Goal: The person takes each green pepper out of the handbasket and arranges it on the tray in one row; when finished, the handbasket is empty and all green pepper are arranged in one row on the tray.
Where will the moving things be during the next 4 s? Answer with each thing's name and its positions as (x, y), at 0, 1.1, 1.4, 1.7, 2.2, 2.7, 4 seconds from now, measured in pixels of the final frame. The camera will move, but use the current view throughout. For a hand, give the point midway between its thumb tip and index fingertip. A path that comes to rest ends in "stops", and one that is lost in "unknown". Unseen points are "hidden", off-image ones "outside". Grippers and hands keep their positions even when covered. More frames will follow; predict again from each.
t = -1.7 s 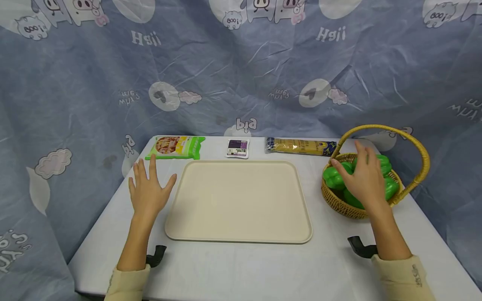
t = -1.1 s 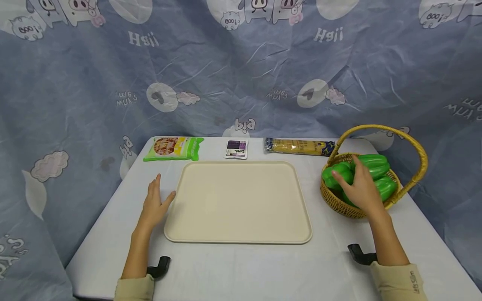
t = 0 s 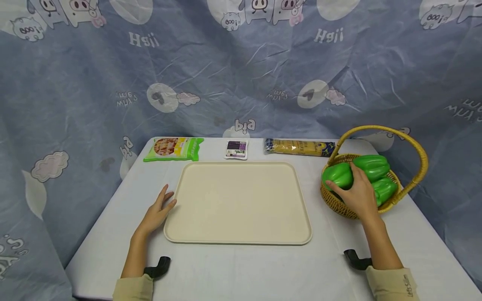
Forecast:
green bell pepper: (337, 176) (334, 172) (333, 173) (333, 173) (326, 171) (283, 169) (207, 166)
right hand: (347, 171) (339, 170) (339, 165) (339, 165) (334, 165) (291, 169) (212, 166)

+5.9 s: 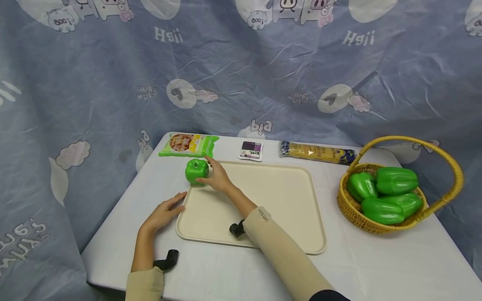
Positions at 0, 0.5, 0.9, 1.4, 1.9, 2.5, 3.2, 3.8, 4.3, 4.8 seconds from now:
green bell pepper: (397, 180) (397, 180) (397, 180) (397, 180) (392, 178) (392, 179) (380, 178) (317, 165) (257, 164) (235, 172)
right hand: (206, 167) (242, 165) (317, 170) (378, 166) (382, 174) (392, 178) (383, 177) (322, 164) (261, 161) (239, 168)

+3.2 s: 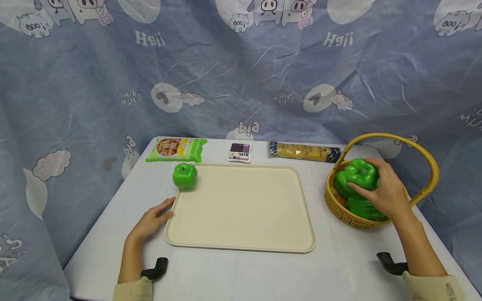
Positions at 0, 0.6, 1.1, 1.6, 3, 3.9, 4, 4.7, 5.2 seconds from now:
green bell pepper: (362, 175) (301, 165) (243, 165) (223, 175) (205, 175) stops
green bell pepper: (367, 207) (367, 207) (367, 207) (367, 207) (367, 207) (367, 207) (367, 207) (359, 201) (358, 201)
right hand: (365, 174) (307, 163) (248, 162) (227, 171) (217, 164) (341, 175) (349, 177) (356, 192) (357, 195)

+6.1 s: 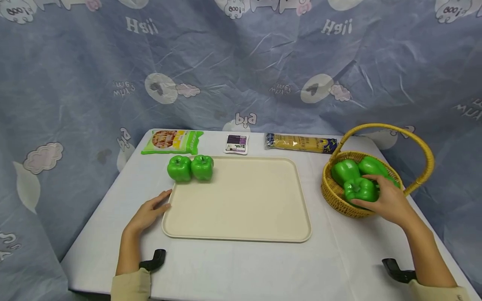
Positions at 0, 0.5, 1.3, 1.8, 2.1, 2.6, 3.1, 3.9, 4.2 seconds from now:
green bell pepper: (361, 191) (345, 178) (249, 155) (233, 166) (226, 167) stops
right hand: (366, 189) (350, 176) (255, 153) (237, 161) (230, 162) (226, 162) (235, 160) (317, 164) (344, 155)

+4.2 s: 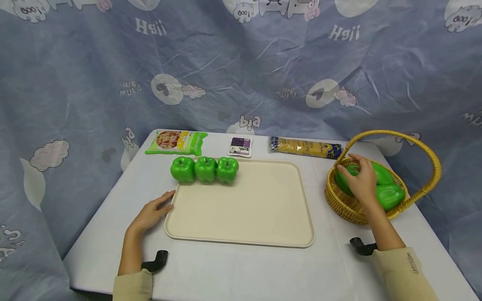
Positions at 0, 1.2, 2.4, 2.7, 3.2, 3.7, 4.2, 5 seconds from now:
green bell pepper: (349, 178) (345, 180) (334, 172) (304, 167) (267, 180) (267, 185) (259, 180) (248, 173)
right hand: (350, 160) (351, 173) (340, 172) (312, 167) (273, 177) (273, 182) (265, 178) (254, 169)

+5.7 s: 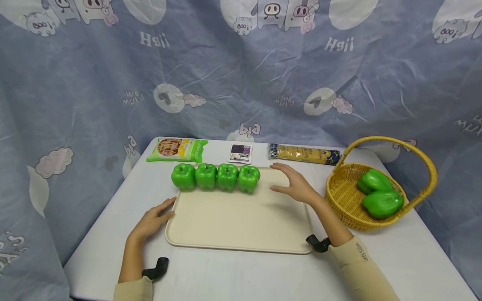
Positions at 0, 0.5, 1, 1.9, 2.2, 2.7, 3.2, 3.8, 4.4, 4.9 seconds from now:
green bell pepper: (383, 203) (383, 203) (382, 200) (378, 198) (378, 198) (378, 197) (375, 196) (360, 190) (322, 181) (286, 186)
right hand: (277, 176) (339, 186) (362, 196) (373, 202) (374, 202) (374, 202) (372, 200) (365, 189) (333, 181) (296, 182)

